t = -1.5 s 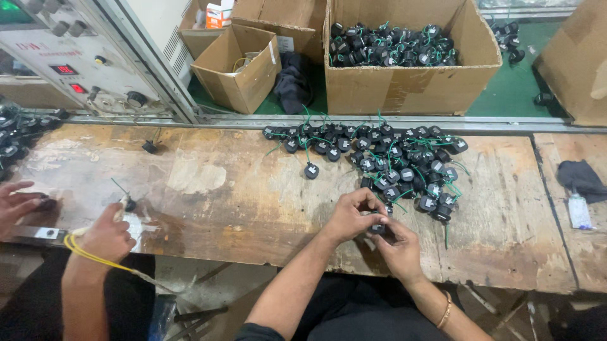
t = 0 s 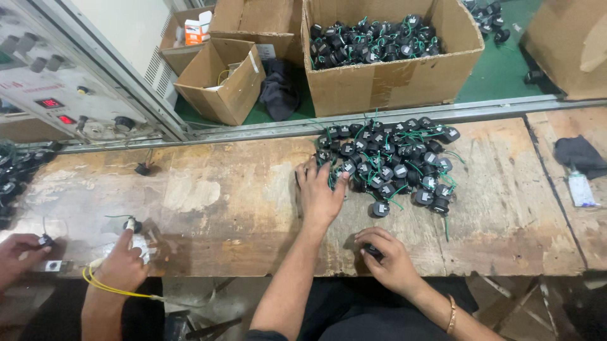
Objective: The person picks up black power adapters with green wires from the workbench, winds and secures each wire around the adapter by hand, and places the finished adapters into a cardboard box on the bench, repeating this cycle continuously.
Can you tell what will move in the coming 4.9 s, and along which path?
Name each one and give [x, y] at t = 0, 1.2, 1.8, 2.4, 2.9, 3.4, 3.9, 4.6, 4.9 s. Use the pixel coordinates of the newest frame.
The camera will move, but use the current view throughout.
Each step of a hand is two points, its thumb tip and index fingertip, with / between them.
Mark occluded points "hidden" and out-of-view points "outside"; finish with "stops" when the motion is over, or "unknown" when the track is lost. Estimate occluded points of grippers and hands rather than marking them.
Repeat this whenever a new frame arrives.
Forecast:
black adapter with green wire: hidden [355, 252] [370, 248] [369, 251] [371, 247] [383, 239] [376, 246] [379, 238] hidden
black adapter with green wire: hidden [332, 208] [332, 208] [332, 208] [332, 208] [332, 208] [337, 239] [370, 261] [392, 255]
group of black adapters: [330, 163] [339, 179] [339, 179] [339, 179] [339, 179] [339, 179] [339, 179] [339, 179] hidden
left hand: [346, 175]/[330, 162] [351, 249]/[351, 241] [362, 252]/[364, 244] [366, 246]/[360, 236] [374, 244]/[368, 232] [315, 207]/[323, 192] [336, 231]/[340, 225] [368, 254]/[363, 252] [332, 223]/[331, 206]
right hand: [364, 252]/[360, 243] [363, 261]/[360, 235] [364, 259]/[363, 240] [366, 260]/[363, 243] [367, 257]/[366, 240] [372, 251]/[374, 227] [365, 265]/[366, 232] [361, 272]/[365, 255] [367, 265]/[383, 256]

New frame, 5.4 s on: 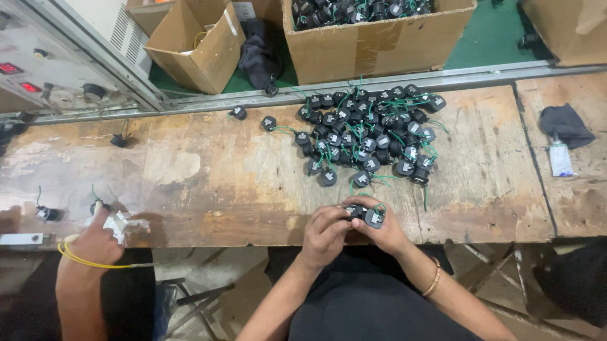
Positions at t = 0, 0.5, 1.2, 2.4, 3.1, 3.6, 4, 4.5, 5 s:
black adapter with green wire: [375, 218] [378, 229] [374, 232] [386, 211] [394, 208] [377, 215] [372, 221] stops
black adapter with green wire: [356, 213] [352, 225] [351, 226] [363, 201] [372, 196] hidden hidden hidden hidden
black adapter with green wire: [327, 177] [327, 177] [327, 177] [360, 217] [370, 219] [350, 222] hidden hidden hidden
black adapter with green wire: [313, 167] [313, 167] [313, 167] [313, 167] [317, 166] [311, 195] [345, 215] [348, 220] [349, 224]
left hand: [345, 224]/[346, 222] [345, 207]/[347, 203] [344, 210]/[335, 210] [346, 217]/[347, 211] [324, 180]/[316, 168] [321, 192]/[316, 181] [356, 210]/[356, 196] [350, 212]/[338, 212] [343, 215]/[331, 210]
right hand: [353, 224]/[348, 203] [354, 237]/[361, 207] [353, 239]/[363, 193] [372, 221]/[370, 190] [384, 214]/[377, 183] [362, 227]/[358, 187] [353, 234]/[351, 212] [350, 230]/[347, 208] [352, 235]/[348, 214]

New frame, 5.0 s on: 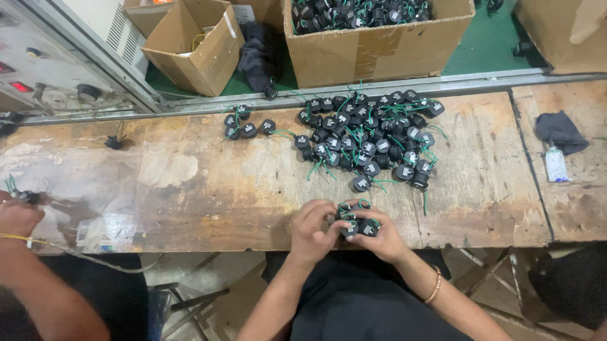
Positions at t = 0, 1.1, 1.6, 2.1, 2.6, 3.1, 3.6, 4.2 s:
black adapter with green wire: hidden hidden [322, 202] [346, 228] [347, 231] [354, 229] stops
left hand: [343, 219]/[331, 214] [301, 177]/[300, 174] [305, 192]/[306, 192] [332, 217]/[331, 214] [344, 216]/[337, 213] [327, 197]/[324, 179] [289, 218]/[279, 200] [287, 214]/[265, 189]
right hand: [350, 239]/[347, 218] [417, 5]/outside [348, 232]/[348, 195] [348, 240]/[341, 223] [347, 243]/[343, 222] [348, 242]/[345, 225] stops

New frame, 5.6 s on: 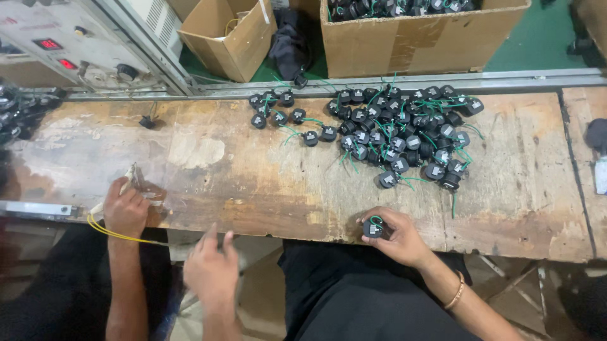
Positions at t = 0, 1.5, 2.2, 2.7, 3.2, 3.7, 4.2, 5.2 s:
black adapter with green wire: [301, 81] [301, 81] [299, 78] [291, 140] [327, 182] [364, 226] [386, 218] hidden
black adapter with green wire: hidden hidden [316, 171] [316, 171] [316, 171] [316, 171] [316, 171] [371, 227]
small cluster of black adapters: [269, 108] [280, 105] [345, 156] stops
left hand: [227, 235]/[214, 228] [288, 94]/[267, 75] [312, 72]/[301, 62] [302, 133]/[293, 129] [364, 209]/[367, 208] [357, 231]/[350, 222] [318, 187]/[320, 177] [354, 232]/[363, 222]
right hand: [365, 239]/[365, 223] [372, 231]/[366, 206] [373, 233]/[363, 216] [368, 233]/[363, 220] [364, 243]/[362, 211] [364, 237]/[362, 216] [371, 227]/[376, 206] [365, 240]/[368, 218]

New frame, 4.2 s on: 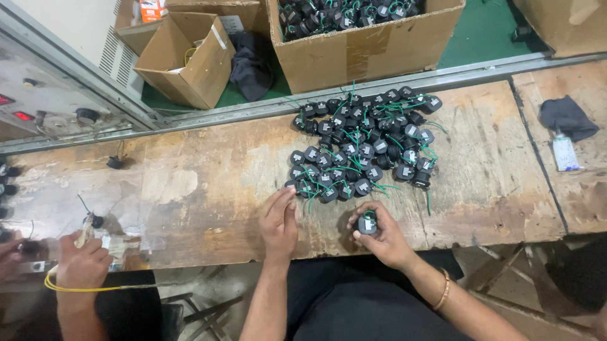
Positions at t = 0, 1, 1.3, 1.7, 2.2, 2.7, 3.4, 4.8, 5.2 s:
black adapter with green wire: [291, 188] [352, 236] [350, 245] [376, 231] [375, 238] [374, 246] [377, 237] [381, 225] [386, 221]
black adapter with green wire: [305, 189] [305, 189] [305, 189] [305, 189] [285, 202] [355, 243] [357, 235] [363, 216] [369, 212]
black adapter with green wire: [327, 194] [327, 194] [327, 194] [327, 194] [327, 194] [327, 194] [327, 194] [352, 235] [354, 228]
left hand: [296, 203]/[296, 193] [336, 244]/[343, 232] [345, 239]/[333, 231] [288, 196]/[298, 179] [275, 198]/[270, 187] [350, 232]/[352, 227] [325, 227]/[326, 216] [343, 215]/[341, 211] [338, 231]/[336, 225]
right hand: [354, 235]/[356, 214] [349, 249]/[349, 227] [346, 261]/[349, 232] [358, 247]/[371, 227] [353, 250]/[363, 233] [354, 259]/[352, 236] [354, 252]/[353, 233] [366, 235]/[355, 208] [365, 231]/[361, 208]

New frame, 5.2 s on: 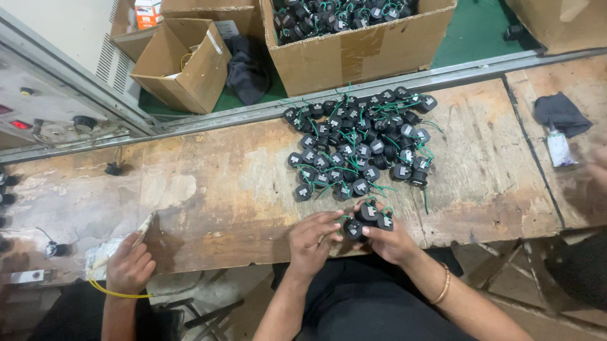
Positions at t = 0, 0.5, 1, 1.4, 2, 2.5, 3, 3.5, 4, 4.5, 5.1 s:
black adapter with green wire: [353, 228] [349, 233] [348, 228] [357, 218] [357, 210] [357, 209] [360, 206] hidden hidden hidden hidden
black adapter with green wire: [303, 192] [303, 192] [301, 206] [299, 216] [360, 232] [351, 226] [355, 226] hidden hidden hidden hidden
black adapter with green wire: [306, 174] [306, 174] [306, 174] [306, 174] [306, 174] [306, 174] [306, 174] [306, 176] [313, 217] [348, 226] [349, 231]
left hand: [338, 232]/[335, 227] [323, 216]/[319, 213] [312, 211]/[302, 207] [295, 214]/[299, 208] [352, 232]/[360, 223] [347, 223]/[344, 222] [347, 221]/[353, 214] [309, 190]/[313, 176] [309, 208]/[307, 201] [338, 228]/[342, 219] [362, 221]/[359, 217]
right hand: [364, 232]/[360, 208] [359, 242]/[356, 218] [359, 236]/[355, 210] [370, 225]/[364, 197] [367, 231]/[366, 200] [356, 236]/[365, 205] [357, 234]/[369, 206] [395, 217]/[382, 192] [368, 231]/[360, 194] [357, 232]/[352, 196] [365, 242]/[353, 198]

